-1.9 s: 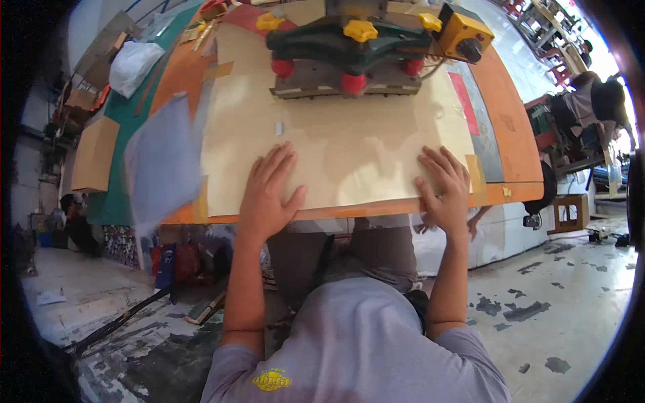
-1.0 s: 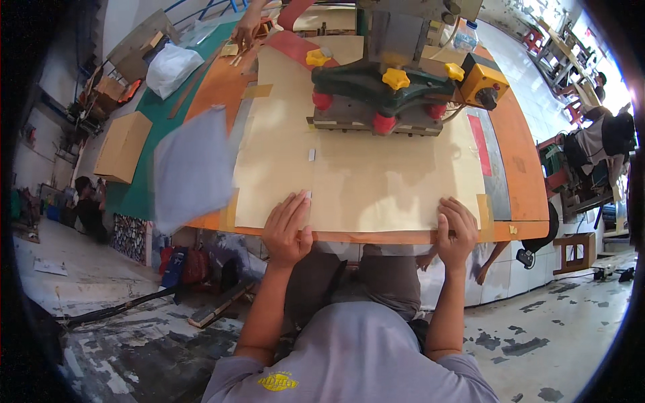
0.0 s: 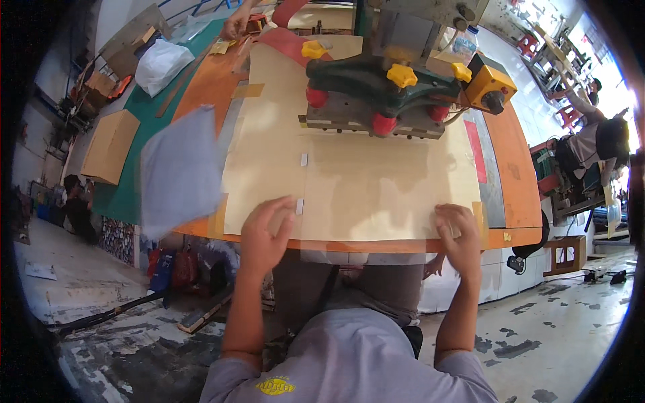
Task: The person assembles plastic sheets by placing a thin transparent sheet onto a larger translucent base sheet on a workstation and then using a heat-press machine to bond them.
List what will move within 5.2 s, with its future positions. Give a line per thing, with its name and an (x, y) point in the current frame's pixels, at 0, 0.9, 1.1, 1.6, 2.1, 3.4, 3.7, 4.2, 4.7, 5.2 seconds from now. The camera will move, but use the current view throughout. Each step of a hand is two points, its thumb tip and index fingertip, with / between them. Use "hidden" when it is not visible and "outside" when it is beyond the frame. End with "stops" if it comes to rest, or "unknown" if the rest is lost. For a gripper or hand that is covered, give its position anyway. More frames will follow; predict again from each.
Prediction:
left hand: (288, 212)/(285, 196) (304, 146)/(302, 135) (302, 149)/(302, 138) (298, 170)/(300, 152) (309, 213)/(309, 183) (309, 204)/(308, 171) (309, 205)/(309, 171) (295, 213)/(293, 185) (282, 229)/(281, 209) (282, 228)/(282, 209)
right hand: (439, 221)/(440, 211) (430, 152)/(428, 141) (432, 153)/(427, 144) (431, 178)/(430, 163) (427, 211)/(427, 185) (421, 205)/(425, 177) (420, 206)/(425, 177) (424, 215)/(430, 192) (438, 229)/(437, 214) (433, 228)/(437, 215)

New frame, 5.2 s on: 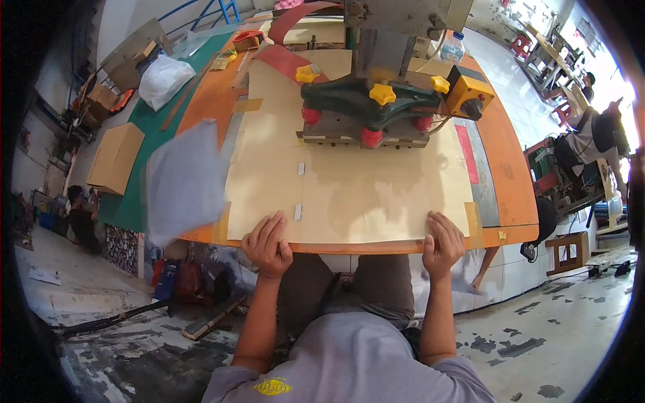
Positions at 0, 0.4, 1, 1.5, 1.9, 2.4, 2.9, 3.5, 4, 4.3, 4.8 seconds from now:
clear plastic sheet: (365, 194) (363, 196) (364, 193) (370, 206) (483, 282) (467, 285) (462, 289) (461, 281) hidden hidden hidden
left hand: (283, 234)/(282, 217) (282, 236)/(282, 217) (282, 235)/(282, 217) (282, 234)/(282, 217) (278, 234)/(279, 217) (274, 234)/(276, 215) (231, 222)/(225, 203) (196, 219)/(193, 207) (195, 212)/(194, 208) (199, 205)/(198, 203) (183, 189)/(182, 191)
right hand: (426, 230)/(431, 218) (390, 257)/(402, 225) (402, 241)/(392, 223) (437, 244)/(429, 229) (541, 295)/(540, 284) (504, 296)/(505, 291) (501, 289)/(503, 285) (499, 286)/(499, 281) (456, 270)/(456, 267) (423, 265)/(422, 259) (409, 242)/(410, 230)

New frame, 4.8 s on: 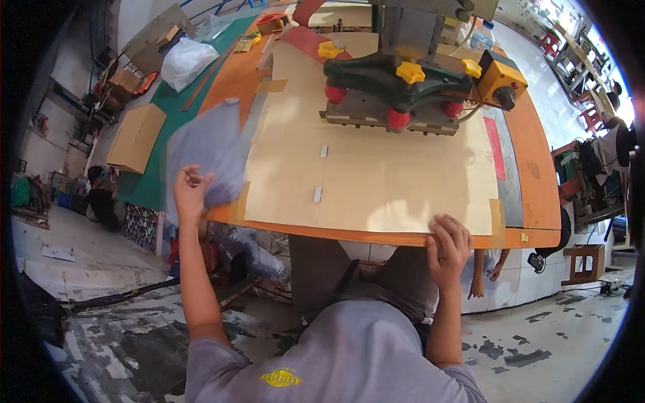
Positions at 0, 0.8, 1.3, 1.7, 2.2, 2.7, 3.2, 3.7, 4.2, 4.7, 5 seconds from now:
clear plastic sheet: (206, 161) (203, 159) (308, 279) (413, 234) (392, 191) stops
left hand: (204, 168)/(203, 170) (157, 148)/(168, 146) (306, 290)/(311, 268) (387, 263)/(385, 224) (385, 226)/(375, 188) (359, 212)/(349, 176) unknown
right hand: (431, 235)/(433, 223) (429, 236)/(432, 222) (334, 314)/(328, 281) (455, 228)/(471, 210) (466, 222)/(473, 205) (456, 216)/(463, 196) (444, 209)/(448, 190) unknown

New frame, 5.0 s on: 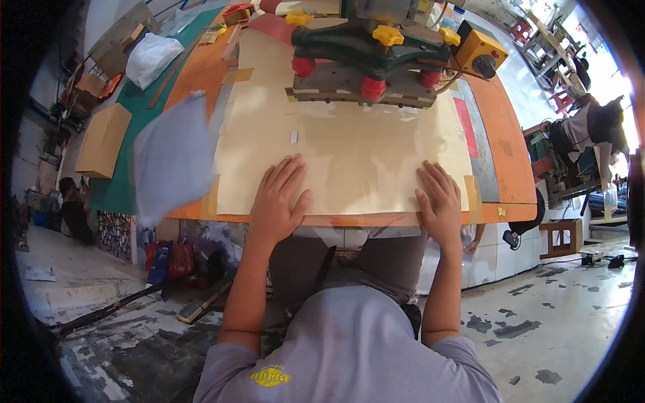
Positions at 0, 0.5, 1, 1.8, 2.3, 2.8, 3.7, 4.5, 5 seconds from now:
left hand: (307, 190)/(302, 164) (304, 189)/(302, 163) (305, 189)/(302, 163) (281, 212)/(281, 190) (281, 212)/(282, 190) (279, 214)/(282, 193) (297, 122)/(292, 106) (304, 195)/(305, 168) (308, 185)/(305, 153)

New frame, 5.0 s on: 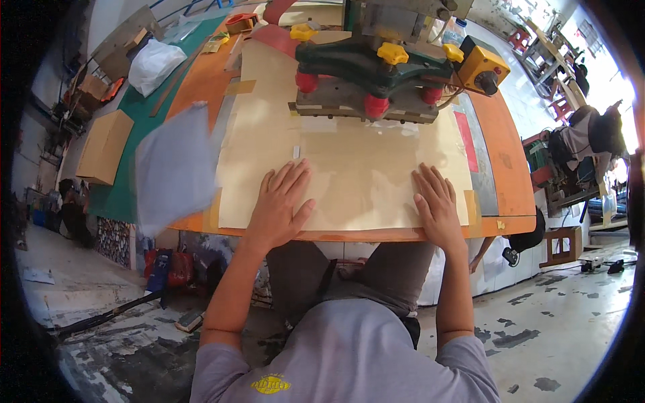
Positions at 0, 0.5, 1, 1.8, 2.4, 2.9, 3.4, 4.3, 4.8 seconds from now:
clear plastic sheet: (361, 177) (360, 177) (360, 177) (359, 179) (360, 181) (361, 181) (360, 183) (363, 181) (360, 223)
left hand: (310, 200)/(308, 167) (311, 200)/(306, 168) (311, 200)/(306, 167) (307, 200)/(303, 169) (286, 229)/(280, 204) (285, 228)/(282, 205) (285, 229)/(283, 207) (284, 228)/(283, 206) (296, 233)/(291, 209)

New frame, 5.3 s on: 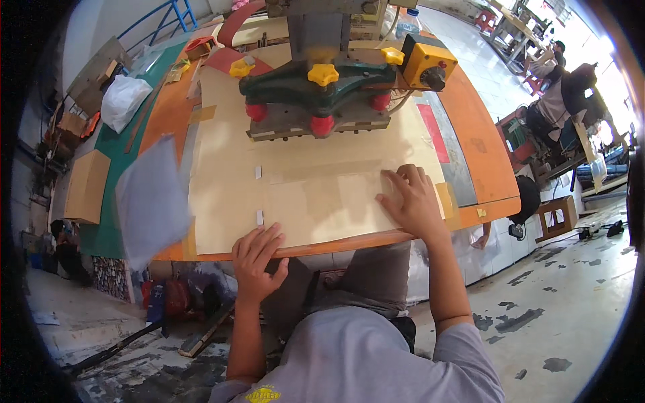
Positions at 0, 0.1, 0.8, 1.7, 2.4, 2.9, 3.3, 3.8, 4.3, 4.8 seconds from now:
clear plastic sheet: (335, 230) (335, 229) (335, 230) (330, 228) (345, 249) (350, 236) (361, 111) (398, 3) outside outside
left hand: (284, 255)/(280, 235) (285, 255)/(280, 234) (285, 254)/(281, 233) (286, 253)/(281, 234) (291, 225)/(286, 201) (300, 209)/(293, 205) (230, 101)/(231, 74) outside outside outside
right hand: (381, 195)/(388, 169) (380, 194)/(387, 167) (379, 193)/(384, 166) (370, 204)/(373, 176) (395, 244)/(402, 217) (399, 201)/(402, 176) (492, 102)/(492, 90) (557, 38)/(555, 25) (572, 33)/(571, 18) (580, 38)/(573, 25)

